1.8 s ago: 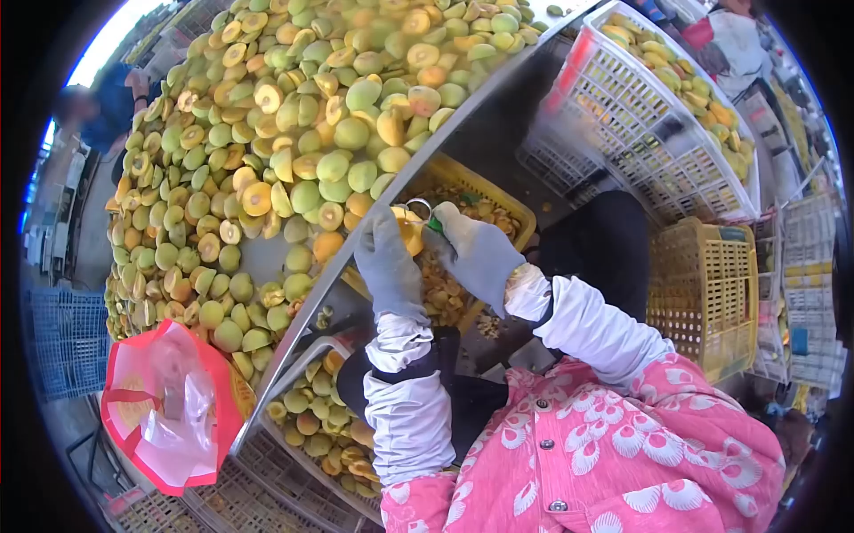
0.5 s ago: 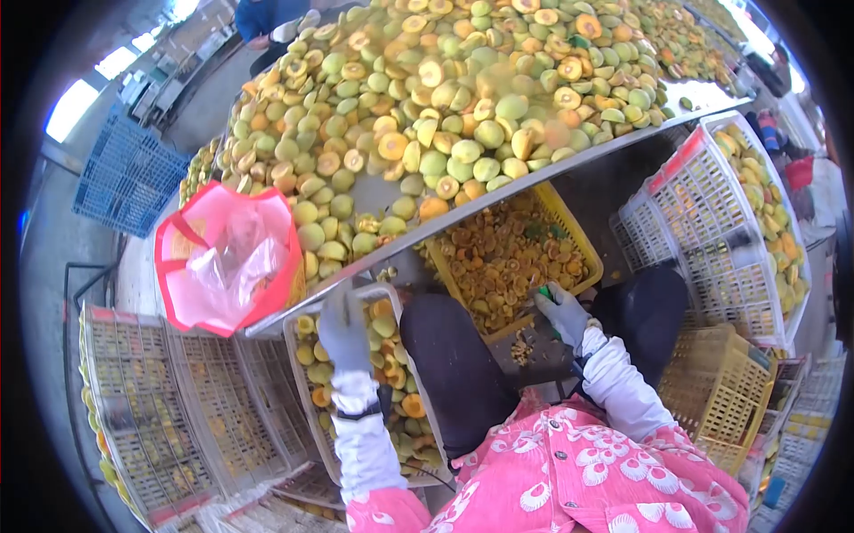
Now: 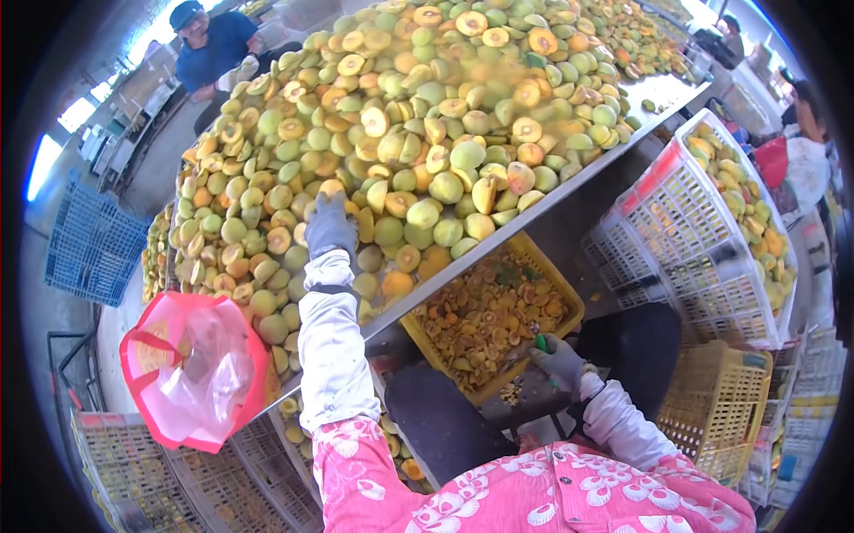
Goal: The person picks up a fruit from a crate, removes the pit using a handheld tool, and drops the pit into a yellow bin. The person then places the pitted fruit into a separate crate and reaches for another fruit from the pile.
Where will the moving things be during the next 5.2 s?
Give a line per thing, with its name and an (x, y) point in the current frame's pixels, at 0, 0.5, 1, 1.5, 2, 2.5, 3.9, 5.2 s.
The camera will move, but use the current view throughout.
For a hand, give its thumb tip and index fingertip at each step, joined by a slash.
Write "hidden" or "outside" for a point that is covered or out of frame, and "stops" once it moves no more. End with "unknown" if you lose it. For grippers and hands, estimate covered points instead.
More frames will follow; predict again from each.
green-handled pitting tool: (540, 342) (530, 344) (564, 360) (557, 401) (546, 423) (540, 458) (523, 367) (534, 340)
orange peach half: (332, 193) (346, 264) (531, 397) (534, 389) (542, 423) (540, 447) (502, 363) hidden
left hand: (349, 219)/(334, 194) (338, 256)/(330, 248) (531, 392)/(545, 370) (514, 377)/(539, 354) (524, 417)/(553, 375) (531, 442)/(545, 400) (493, 356)/(494, 336) (396, 247)/(387, 213)
right hand: (529, 349)/(529, 345) (518, 363)/(522, 349) (547, 387)/(547, 373) (552, 420)/(563, 402) (540, 442)/(555, 425) (531, 479)/(525, 473) (521, 384)/(529, 369) (524, 349)/(526, 347)

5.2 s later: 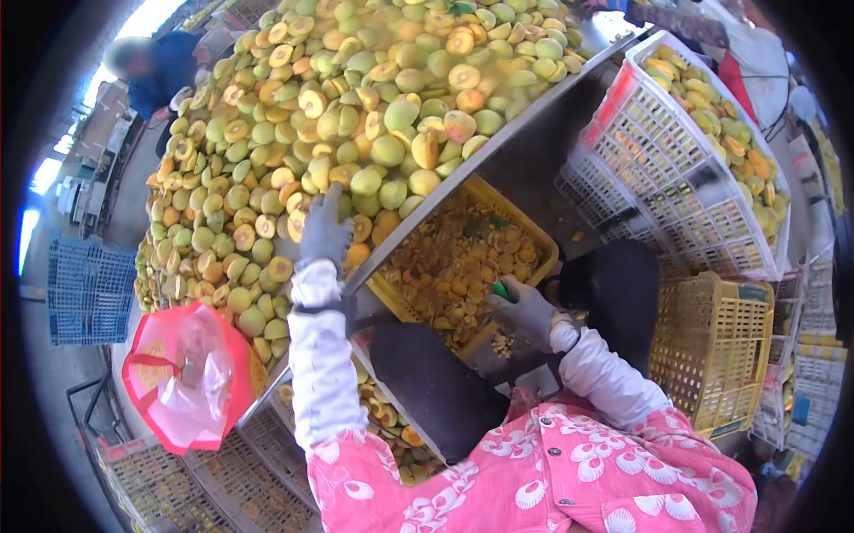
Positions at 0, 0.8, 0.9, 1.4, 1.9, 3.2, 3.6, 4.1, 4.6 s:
green-handled pitting tool: (500, 289) (474, 350) (478, 358) (481, 384) (505, 414) (486, 316) (478, 342) (477, 340) (472, 326)
yellow-green peach half: hidden (439, 338) (445, 350) (464, 382) (487, 358) (417, 328) (434, 345) (445, 339) (442, 340)
left hand: (344, 219)/(330, 189) (400, 335)/(435, 292) (400, 349)/(439, 306) (425, 383)/(459, 339) (459, 344)/(501, 328) (402, 331)/(424, 314) (421, 347)/(425, 319) (427, 338)/(433, 309) (443, 330)/(426, 319)
right hand: (490, 300)/(494, 298) (469, 369)/(478, 354) (472, 378)/(484, 361) (474, 401)/(479, 385) (502, 385)/(510, 430) (475, 343)/(474, 328) (474, 361)/(480, 338) (480, 356)/(482, 339) (471, 338)/(476, 321)

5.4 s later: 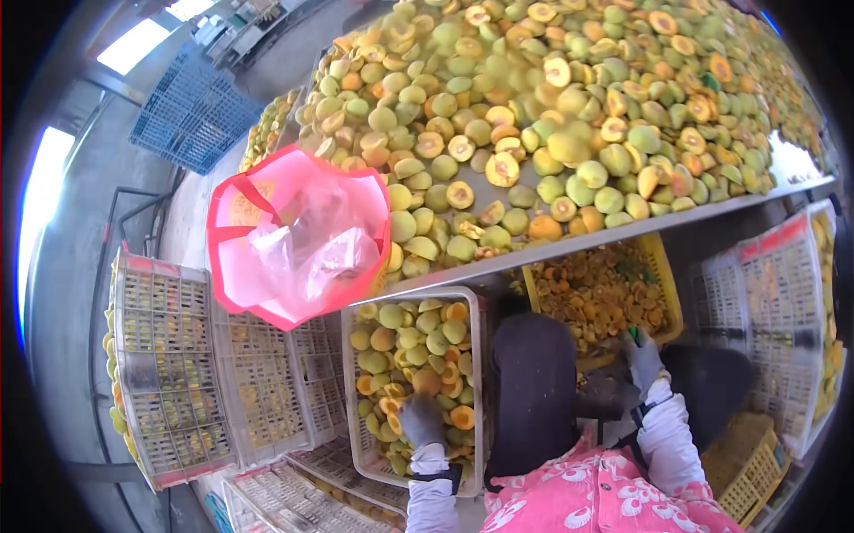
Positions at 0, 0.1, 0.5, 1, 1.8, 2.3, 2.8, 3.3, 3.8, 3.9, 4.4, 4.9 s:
green-handled pitting tool: (632, 334) (635, 331) (637, 330) (634, 337) (684, 368) (649, 401) (633, 414) (633, 404) (633, 416) (635, 423) (654, 442) (664, 449)
yellow-green peach half: hidden hidden hidden hidden (660, 375) (609, 381) (601, 369) (623, 383) (643, 418) (645, 421) (659, 409) (671, 397)
left hand: (432, 400)/(425, 399) (435, 390)/(429, 391) (450, 320)/(447, 320) (474, 202)/(458, 186) (677, 372)/(665, 338) (603, 358)/(621, 357) (577, 341)/(620, 345) (600, 358)/(643, 347) (633, 417)/(658, 374) (639, 415)/(662, 378) (682, 372)/(674, 388) (693, 362)/(682, 383)
right hand: (626, 335)/(624, 337) (627, 331)/(623, 333) (627, 327)/(624, 331) (626, 338)/(628, 334) (669, 382)/(658, 380) (634, 417)/(628, 405) (618, 435)/(617, 416) (626, 421)/(622, 415) (630, 429)/(603, 431) (632, 435)/(601, 439) (667, 447)/(621, 480) (680, 430)/(656, 472)

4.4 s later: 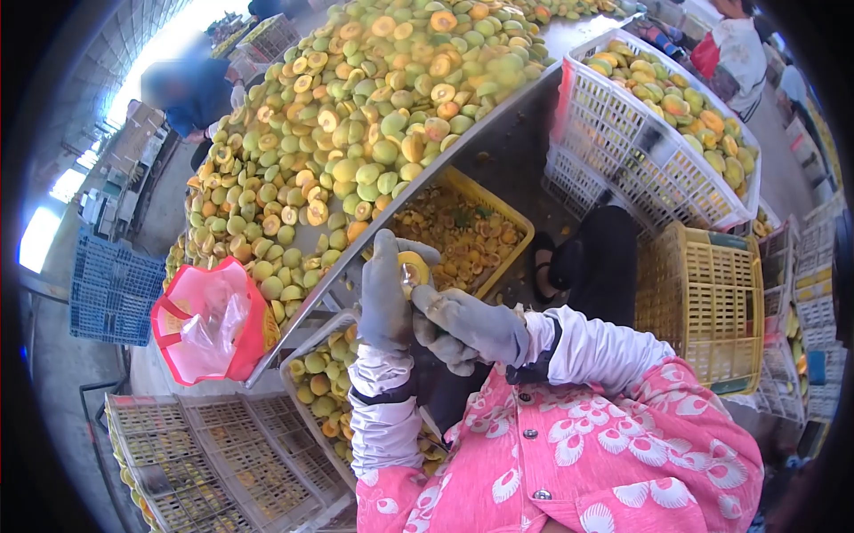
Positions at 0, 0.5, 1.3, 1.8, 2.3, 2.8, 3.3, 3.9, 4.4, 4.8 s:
green-handled pitting tool: (416, 292) (448, 295) (464, 233) (453, 233) (459, 263) (460, 258) (471, 239) (433, 219) (426, 248) (427, 251)
yellow-green peach half: (411, 270) (435, 260) (411, 214) (399, 240) hidden hidden hidden hidden hidden hidden
large orange peach half: (318, 212) (318, 212) (318, 212) (318, 212) (318, 212) (318, 212) (312, 193) (402, 219) (403, 230) (410, 231)
left hand: (381, 234)/(426, 252) (408, 224)/(451, 247) (384, 200)/(413, 202) (377, 230)/(399, 223) (377, 408)/(367, 404) (311, 317)/(305, 309) (330, 204)/(312, 198) (389, 217)/(389, 201) (357, 226)/(393, 201) (375, 201)/(419, 207)
right hand: (425, 287)/(434, 340) (453, 274)/(463, 318) (453, 234)/(455, 253) (444, 243)/(448, 249) (450, 267)/(455, 272) (449, 266)/(454, 267) (461, 246)/(464, 249) (423, 227)/(422, 242) (420, 256)/(435, 253) (419, 257)/(430, 266)

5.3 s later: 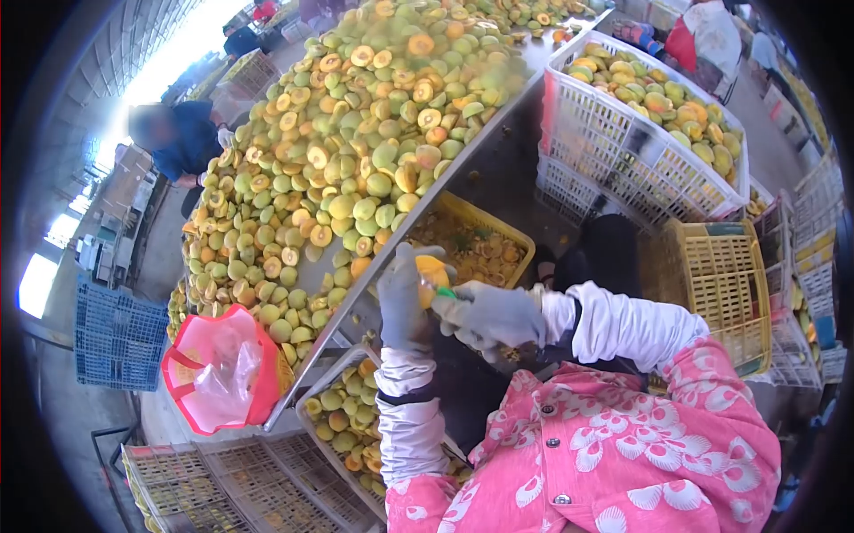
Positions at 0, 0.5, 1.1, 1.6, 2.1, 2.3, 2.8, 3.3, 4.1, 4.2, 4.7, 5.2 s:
green-handled pitting tool: (442, 292) (456, 300) (456, 271) (464, 262) (482, 280) (486, 275) (507, 260) (540, 139) (504, 272) (500, 269) (487, 279) (485, 300)
yellow peach half: (320, 235) (320, 235) (320, 235) (320, 235) (320, 235) (320, 235) (339, 242) (366, 253) (472, 255) (474, 253) (474, 262) (474, 275)
left hand: (405, 248)/(436, 255) (415, 244)/(447, 244) (396, 264)/(423, 257) (406, 271)/(417, 271) (385, 432)/(382, 437) (334, 317)/(326, 311) (336, 244)/(325, 234) (362, 245)/(367, 237) (439, 244)/(472, 222) (440, 247)/(472, 220) (441, 259)/(471, 232) (454, 246)/(486, 261)
right hand: (436, 299)/(451, 331) (452, 293)/(464, 325) (451, 276)/(456, 284) (468, 273)/(477, 266) (479, 285)/(489, 282) (480, 279)/(491, 277) (499, 268)/(504, 271) (534, 158)/(518, 168) (500, 284)/(504, 297) (497, 283)/(505, 287) (480, 290)/(484, 280) (490, 296)/(497, 344)

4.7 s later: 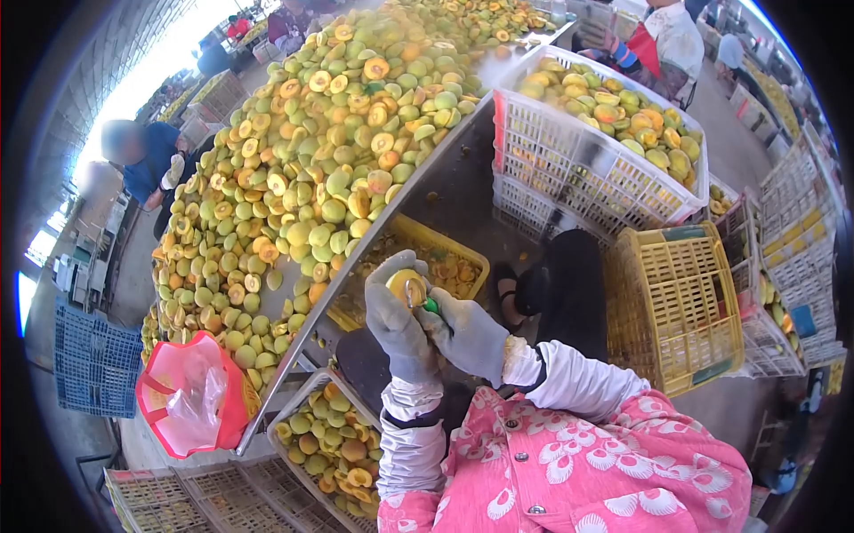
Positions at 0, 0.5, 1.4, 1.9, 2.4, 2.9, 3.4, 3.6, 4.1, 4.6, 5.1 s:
green-handled pitting tool: (427, 302) (421, 324) (416, 295) (438, 290) (437, 293) (388, 283) (392, 305) (392, 312) (391, 338) (415, 348) (403, 290)
yellow peach half: (407, 288) (413, 299) (385, 296) hidden hidden hidden hidden hidden hidden hidden hidden
pale yellow peach half: hidden hidden hidden hidden hidden (340, 269) (368, 294) (366, 302) (375, 323) (400, 310) (378, 289)
left hand: (371, 287)/(405, 259) (391, 272)/(425, 285) (352, 288)/(383, 275) (322, 407)/(323, 403) (314, 253)/(301, 241) (313, 261)/(339, 255) (329, 294)/(364, 269) (325, 309)/(362, 275) (336, 294)/(389, 302) (372, 279)/(410, 295) (346, 276)/(376, 268)
right hand: (419, 314)/(424, 304) (425, 320)/(436, 366) (413, 307)/(422, 311) (434, 296)/(445, 292) (429, 299)/(440, 297) (386, 293)/(394, 301) (388, 315)/(397, 314) (386, 322)/(396, 319) (382, 348)/(392, 372) (408, 324)/(422, 366) (399, 300)/(410, 305)

